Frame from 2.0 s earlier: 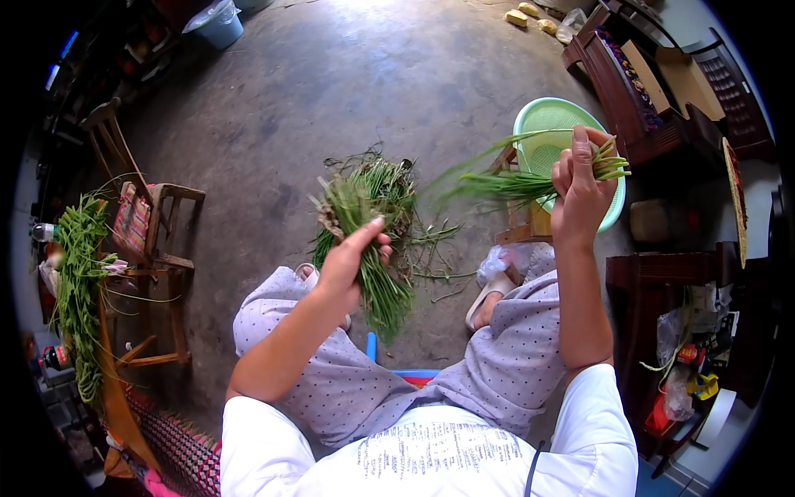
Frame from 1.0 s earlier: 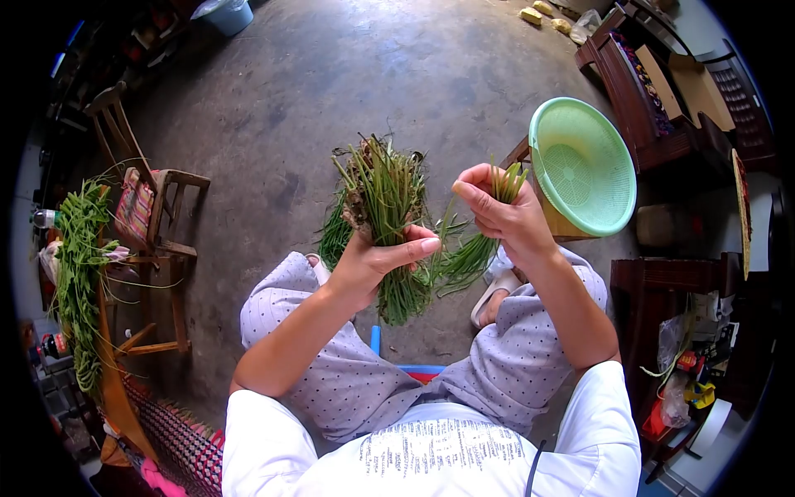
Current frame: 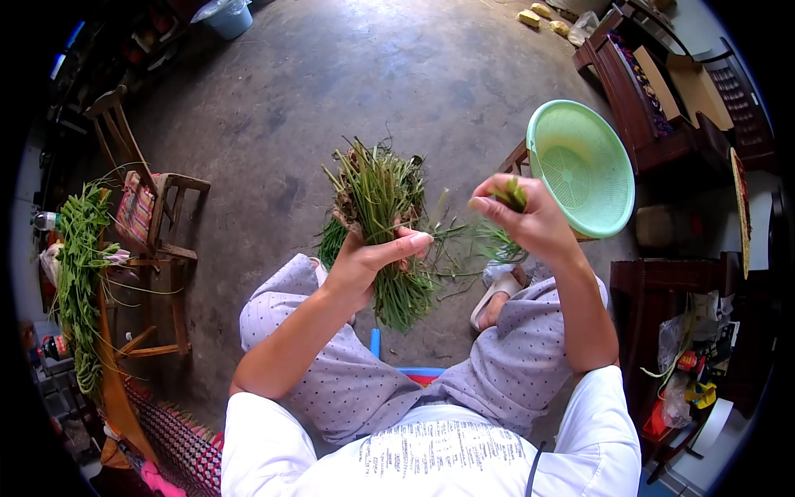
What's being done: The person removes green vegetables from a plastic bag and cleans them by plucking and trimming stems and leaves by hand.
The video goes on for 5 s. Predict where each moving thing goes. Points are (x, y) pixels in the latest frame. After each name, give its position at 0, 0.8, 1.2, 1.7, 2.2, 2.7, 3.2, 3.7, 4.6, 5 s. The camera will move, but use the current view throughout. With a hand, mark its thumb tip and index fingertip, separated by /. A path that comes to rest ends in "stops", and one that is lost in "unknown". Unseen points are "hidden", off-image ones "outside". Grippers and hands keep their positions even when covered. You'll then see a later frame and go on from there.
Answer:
large bunch of untrimmed chives: (383, 230) (393, 236) (390, 234) (393, 232) (391, 231) (403, 240) (403, 236) (403, 232) (381, 223) (384, 223)
small bunch of trimmed chives: (504, 217) (482, 233) (514, 219) (477, 241) (483, 234) (493, 215) (557, 190) (483, 230) (502, 226) (470, 234)
left hand: (422, 239)/(417, 235) (423, 240)/(423, 234) (421, 242)/(423, 237) (425, 242)/(420, 229) (430, 243)/(428, 231) (439, 263)/(436, 244) unknown
right hand: (475, 206)/(476, 202) (442, 230)/(443, 228) (483, 189)/(483, 192) (442, 237)/(438, 228) (461, 202)/(456, 215) (459, 186)/(455, 192) (558, 139)/(552, 145) (450, 204)/(453, 210) (479, 187)/(475, 191) (437, 216)/(440, 219)

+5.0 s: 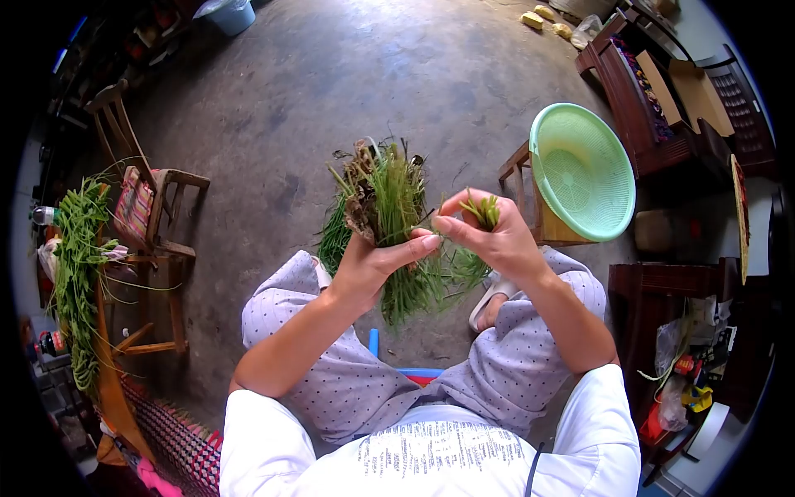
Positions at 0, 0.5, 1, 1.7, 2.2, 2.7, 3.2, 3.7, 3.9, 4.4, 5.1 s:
large bunch of untrimmed chives: (390, 224) (393, 232) (396, 228) (397, 233) (394, 229) (391, 231) (410, 236) (370, 247) (367, 235) (387, 224) (389, 231)
small bunch of trimmed chives: (476, 236) (509, 222) (479, 247) (502, 224) (485, 238) (589, 187) (494, 238) (584, 194) (552, 202) (484, 239) (497, 225)
left hand: (430, 240)/(425, 226) (430, 246)/(429, 241) (432, 248)/(430, 239) (426, 243)/(426, 238) (427, 241)/(428, 233) (421, 238)/(423, 234) (446, 256)/(443, 246) (381, 216)/(384, 220) (377, 207)/(381, 211) (427, 239)/(427, 232) (430, 243)/(428, 236)
right hand: (444, 218)/(446, 221) (476, 189)/(476, 190) (442, 232)/(445, 236) (468, 214)/(465, 210) (453, 227)/(446, 217) (644, 150)/(623, 148) (467, 194)/(465, 195) (593, 142)/(591, 138) (539, 156)/(534, 156) (452, 207)/(447, 209) (458, 220)/(456, 208)

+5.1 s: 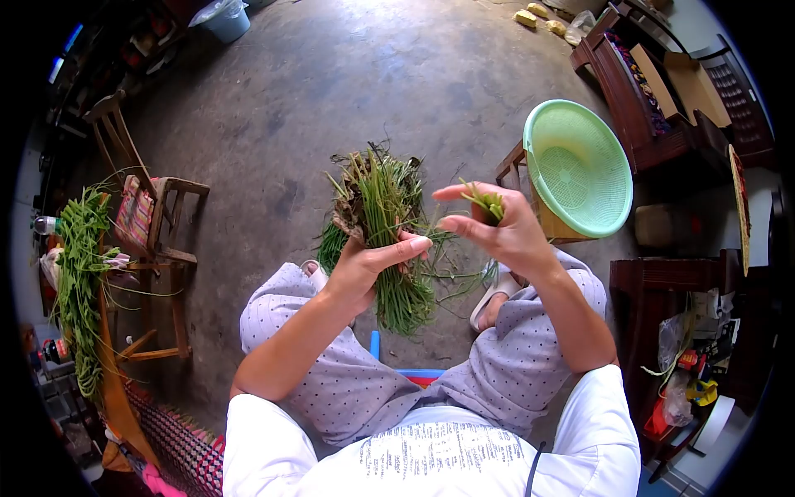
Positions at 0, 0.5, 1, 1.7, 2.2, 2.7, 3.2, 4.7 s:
large bunch of untrimmed chives: (380, 232) (383, 232) (385, 237) (387, 237) (389, 237) (385, 236) (388, 237) (394, 243)
small bunch of trimmed chives: (487, 224) (475, 236) (490, 227) (483, 239) (485, 239) (497, 222) (471, 243) (526, 205)
right hand: (447, 220)/(446, 208) (434, 231)/(436, 233) (457, 211)/(459, 212) (452, 215)/(447, 214) (452, 215)/(452, 214) (463, 200)/(456, 202) (445, 214)/(430, 228) (543, 145)/(523, 138)

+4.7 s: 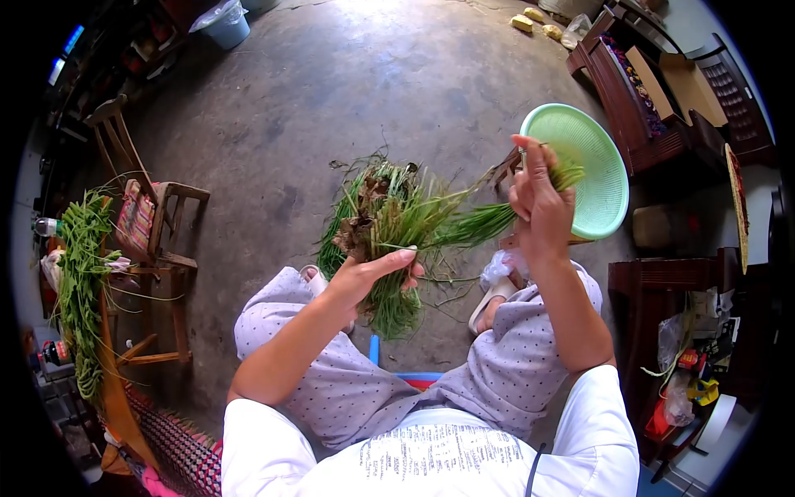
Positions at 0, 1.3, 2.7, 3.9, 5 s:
large bunch of untrimmed chives: (390, 246) (338, 223) (366, 221) (364, 221) (383, 234)
small bunch of trimmed chives: (518, 206) (491, 236) (477, 227) (478, 228) (468, 246)
left hand: (408, 250)/(414, 251) (323, 223)/(350, 209) (408, 221)/(402, 228) (405, 228)/(391, 221) (426, 254)/(412, 242)
right hand: (533, 147)/(514, 141) (460, 213)/(444, 199) (445, 198)/(450, 206) (448, 233)/(452, 226) (431, 239)/(433, 239)

